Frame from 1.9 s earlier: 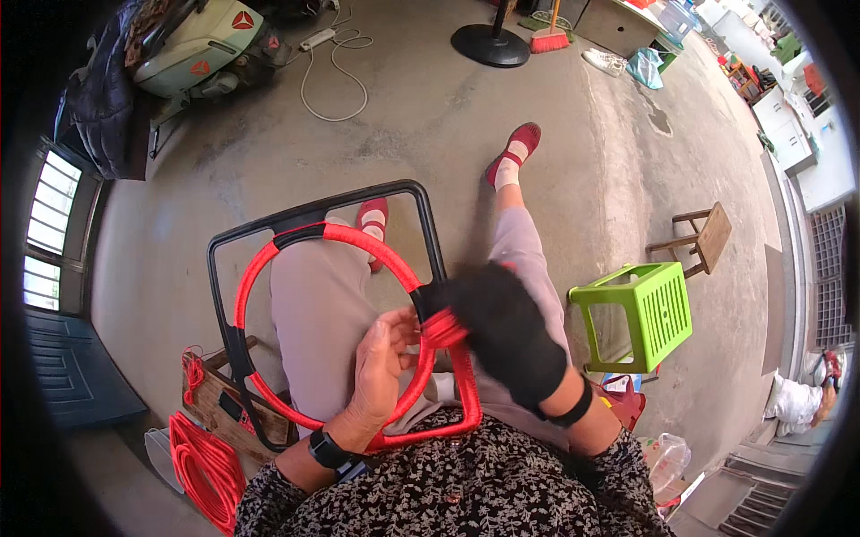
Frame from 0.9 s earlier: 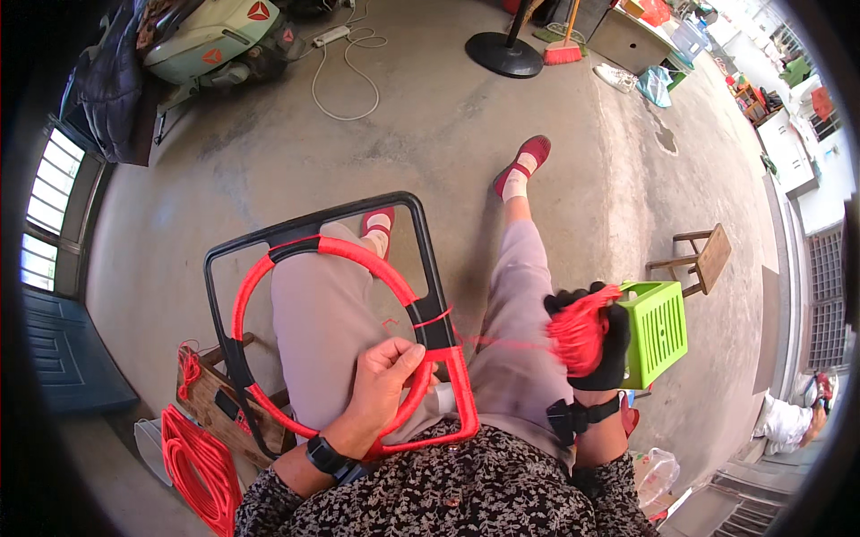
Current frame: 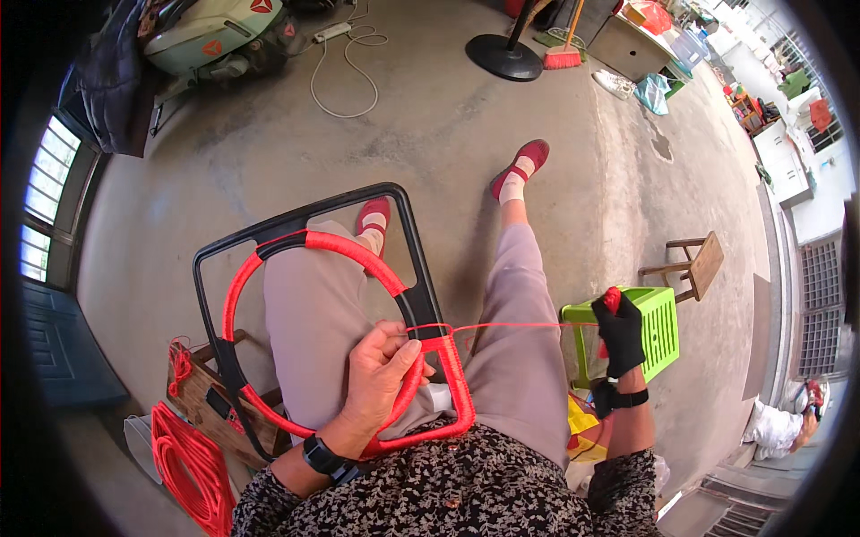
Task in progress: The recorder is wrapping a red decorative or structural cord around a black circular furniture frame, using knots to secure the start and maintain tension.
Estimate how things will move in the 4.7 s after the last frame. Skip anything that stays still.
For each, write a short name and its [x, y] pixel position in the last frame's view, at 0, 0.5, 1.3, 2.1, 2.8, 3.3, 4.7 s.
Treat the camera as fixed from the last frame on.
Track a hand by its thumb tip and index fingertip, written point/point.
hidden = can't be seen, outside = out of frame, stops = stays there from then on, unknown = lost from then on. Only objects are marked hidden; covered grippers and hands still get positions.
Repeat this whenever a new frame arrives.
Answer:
black frame with red-wrapped ring: [325, 326] [328, 324] [338, 313] [326, 312] [333, 320] [340, 314] [343, 317]
small red cord bundle: [610, 317] [484, 352] [586, 349] [444, 329] [476, 318] [594, 317] [450, 281]
left hand: [417, 342]/[415, 329] [417, 343]/[415, 340] [415, 336]/[423, 335] [404, 339]/[406, 325] [398, 335]/[395, 320] [412, 328]/[422, 333] [401, 324]/[406, 307]
right hand: [592, 307]/[596, 304] [467, 351]/[467, 359] [583, 356]/[573, 334] [432, 342]/[435, 285] [483, 313]/[483, 292] [600, 293]/[593, 289] [452, 320]/[432, 298]

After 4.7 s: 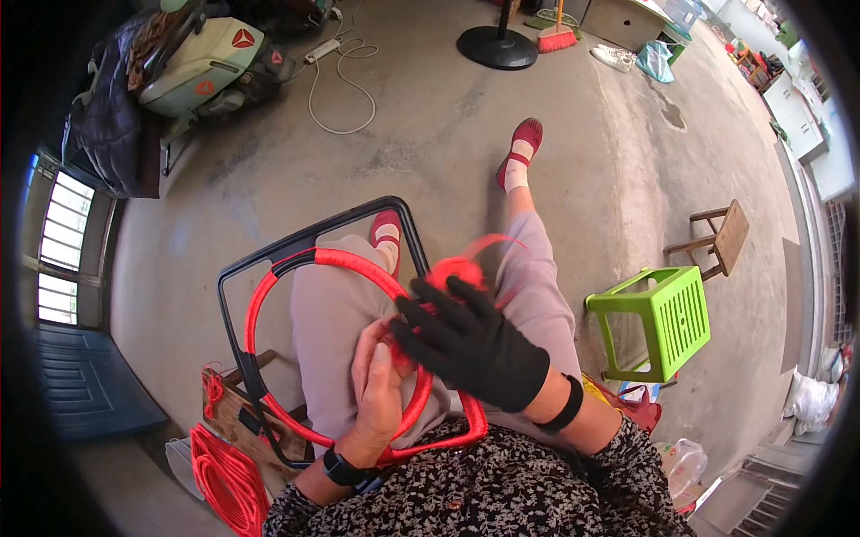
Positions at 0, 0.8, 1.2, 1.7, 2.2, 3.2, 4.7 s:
small red cord bundle: [437, 295] [571, 313] [497, 316] [491, 349] [600, 300] [391, 353] [492, 334]
left hand: [397, 340]/[402, 323] [406, 343]/[412, 329] [410, 345]/[412, 333] [414, 347]/[412, 342] [400, 347]/[404, 354] [394, 367]/[389, 355] [405, 344]/[408, 341]
right hand: [443, 333]/[419, 314] [611, 279]/[584, 263] [524, 279]/[502, 272] [471, 338]/[465, 337] [625, 283]/[612, 273] [412, 344]/[392, 317] [495, 289]/[486, 306]

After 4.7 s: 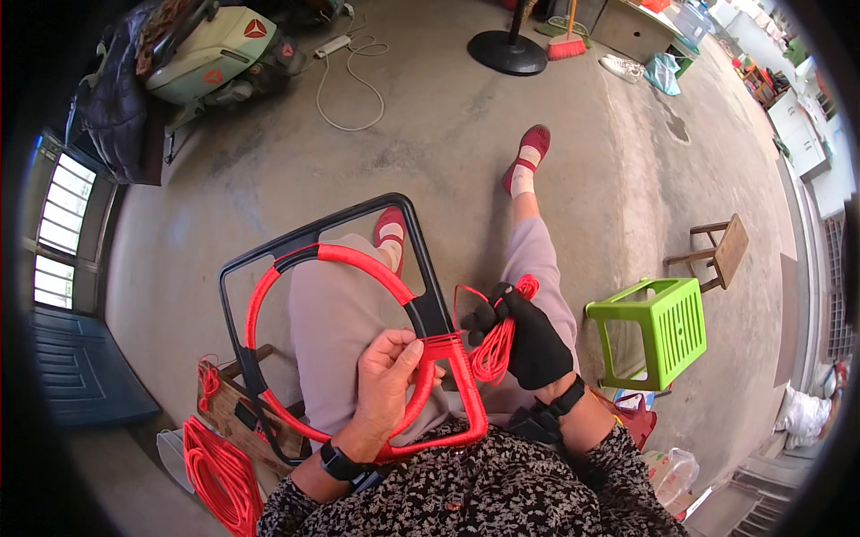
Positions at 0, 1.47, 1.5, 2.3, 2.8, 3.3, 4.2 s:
small red cord bundle: [500, 336] [564, 307] [590, 317] [478, 352] [639, 310] [416, 347] [572, 304]
right hand: [505, 292]/[495, 307] [596, 283]/[579, 268] [624, 280]/[605, 266] [458, 370]/[446, 335] [663, 279]/[648, 271] [455, 315]/[462, 264] [579, 273]/[568, 254]

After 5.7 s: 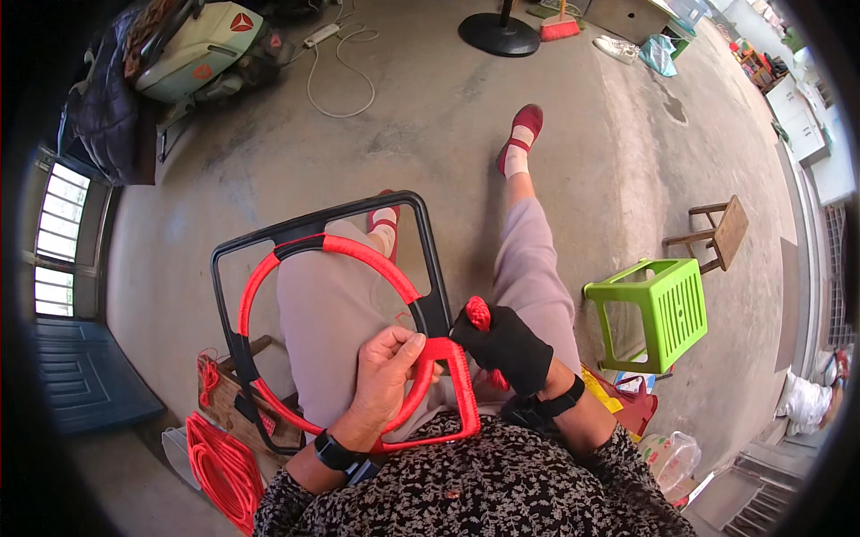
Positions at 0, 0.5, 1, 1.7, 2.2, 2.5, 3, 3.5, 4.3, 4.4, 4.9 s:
small red cord bundle: [486, 336] [593, 302] [591, 252] [390, 303] [381, 308] [386, 314] [535, 309] [511, 325] [622, 287] [553, 310] [388, 335]
left hand: [417, 337]/[420, 345] [408, 328]/[413, 334] [391, 323]/[411, 326] [397, 331]/[409, 313] [396, 331]/[399, 318] [385, 331]/[393, 322] [401, 337]/[405, 331] [407, 337]/[407, 334] [413, 331]/[419, 335] [397, 335]/[406, 333] [373, 337]/[369, 327]
right hand: [453, 330]/[458, 337] [615, 260]/[600, 264] [597, 224]/[598, 210] [443, 315]/[442, 322] [435, 338]/[424, 335] [438, 321]/[427, 311] [540, 278]/[502, 269] [491, 309]/[485, 311] [646, 252]/[627, 244] [561, 295]/[543, 273] [475, 284]/[481, 243]

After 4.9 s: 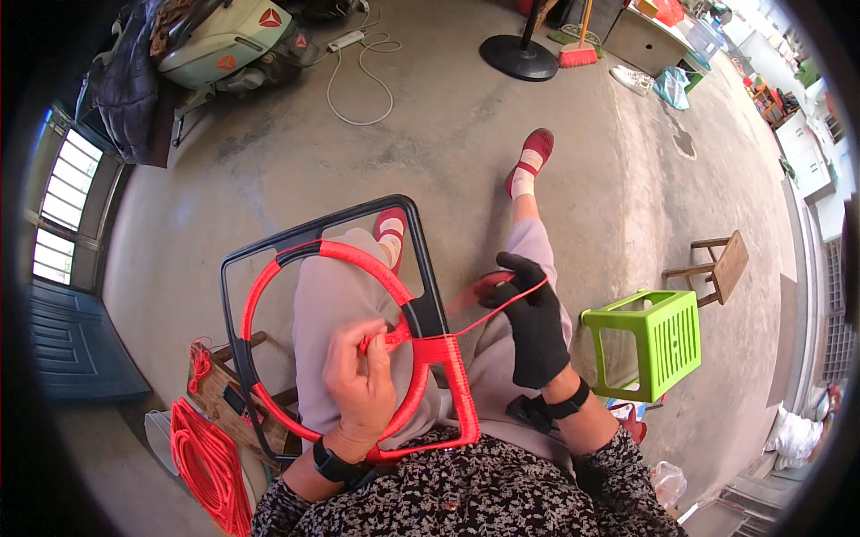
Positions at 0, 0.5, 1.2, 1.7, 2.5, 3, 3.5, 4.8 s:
small red cord bundle: [392, 338] [500, 324] [501, 356] [493, 338] [619, 297] [379, 289] [561, 283] [651, 328]
left hand: [377, 339]/[375, 327] [404, 339]/[416, 344] [403, 328]/[416, 333] [411, 337]/[415, 344] [401, 335]/[412, 344] [401, 334]/[407, 319] [395, 332]/[405, 323] [402, 329]/[410, 336]
right hand: [484, 298]/[494, 259] [514, 332]/[510, 309] [479, 334]/[468, 341] [497, 298]/[492, 316] [634, 273]/[625, 272] [465, 303]/[461, 283] [592, 282]/[580, 278] [672, 302]/[665, 302]

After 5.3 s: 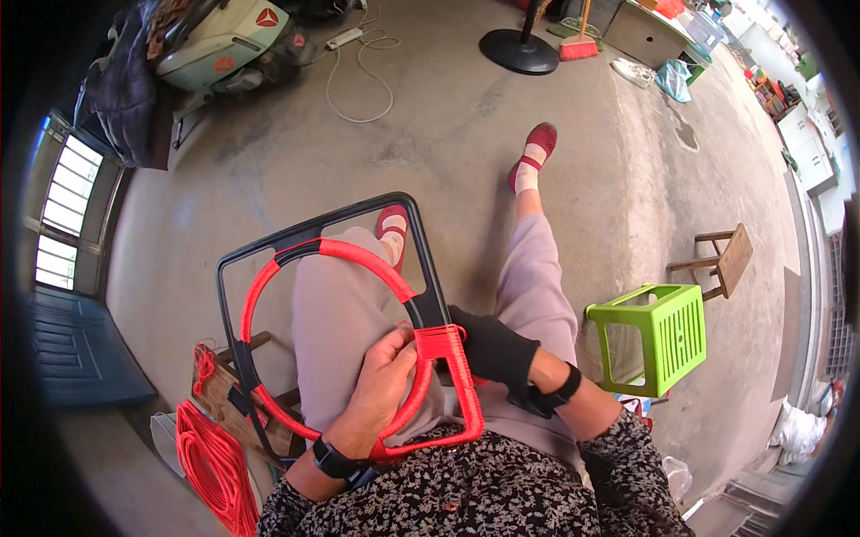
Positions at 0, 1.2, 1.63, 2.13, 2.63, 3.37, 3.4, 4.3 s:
small red cord bundle: [454, 336] [590, 309] [495, 336] [502, 320] [392, 310] [379, 304] [380, 304] [384, 319]
left hand: [422, 345]/[431, 338] [409, 330]/[416, 331] [398, 324]/[408, 327] [408, 330]/[413, 338] [390, 328]/[395, 313] [400, 329]/[407, 310] [408, 332]/[416, 313] [405, 328]/[414, 314]
right hand: [442, 364]/[432, 319] [587, 280]/[582, 273] [480, 312]/[469, 320] [498, 280]/[489, 293] [427, 331]/[410, 306] [475, 316]/[467, 318] [460, 326]/[454, 327] [448, 318]/[441, 302]

